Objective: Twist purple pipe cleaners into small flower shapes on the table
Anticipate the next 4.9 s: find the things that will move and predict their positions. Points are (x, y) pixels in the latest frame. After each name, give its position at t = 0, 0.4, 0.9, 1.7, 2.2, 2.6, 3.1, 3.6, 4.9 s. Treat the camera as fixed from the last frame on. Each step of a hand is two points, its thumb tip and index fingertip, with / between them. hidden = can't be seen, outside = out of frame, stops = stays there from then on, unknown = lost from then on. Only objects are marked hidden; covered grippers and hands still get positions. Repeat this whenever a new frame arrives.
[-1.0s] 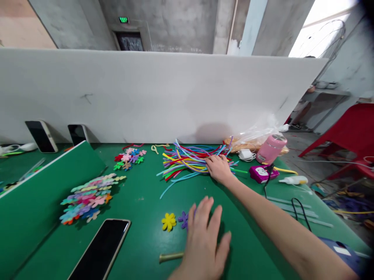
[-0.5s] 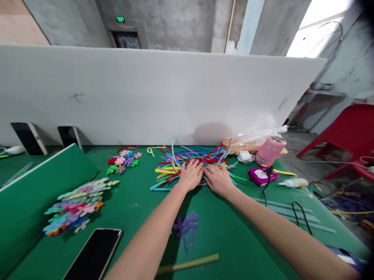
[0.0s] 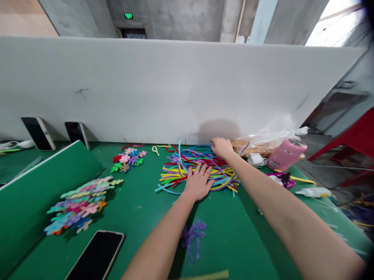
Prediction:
blue pipe cleaner: hidden (199, 150) (201, 140) (197, 142) (262, 87) (275, 179) (266, 199) (241, 221) (254, 217)
blue pipe cleaner: hidden (199, 152) (202, 144) (201, 148) (261, 97) (289, 201) (274, 216) (244, 236) (245, 278)
right hand: (212, 145)/(211, 142) (209, 151)/(210, 148) (215, 144)/(213, 142) (215, 153)/(211, 154) (248, 132)/(241, 132) (285, 232)/(272, 225) (283, 249)/(267, 241) (266, 246)/(254, 232) (284, 248)/(279, 241)

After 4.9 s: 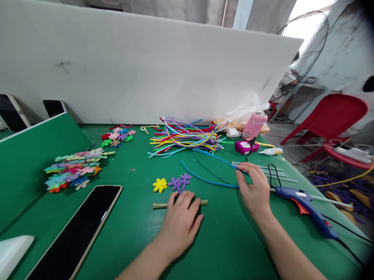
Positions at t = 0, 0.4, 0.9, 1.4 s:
blue pipe cleaner: (221, 159) (214, 171) (212, 168) (216, 166)
left hand: (200, 213)/(203, 203) (187, 207)/(190, 197) (176, 202)/(175, 190) (191, 197)/(197, 199)

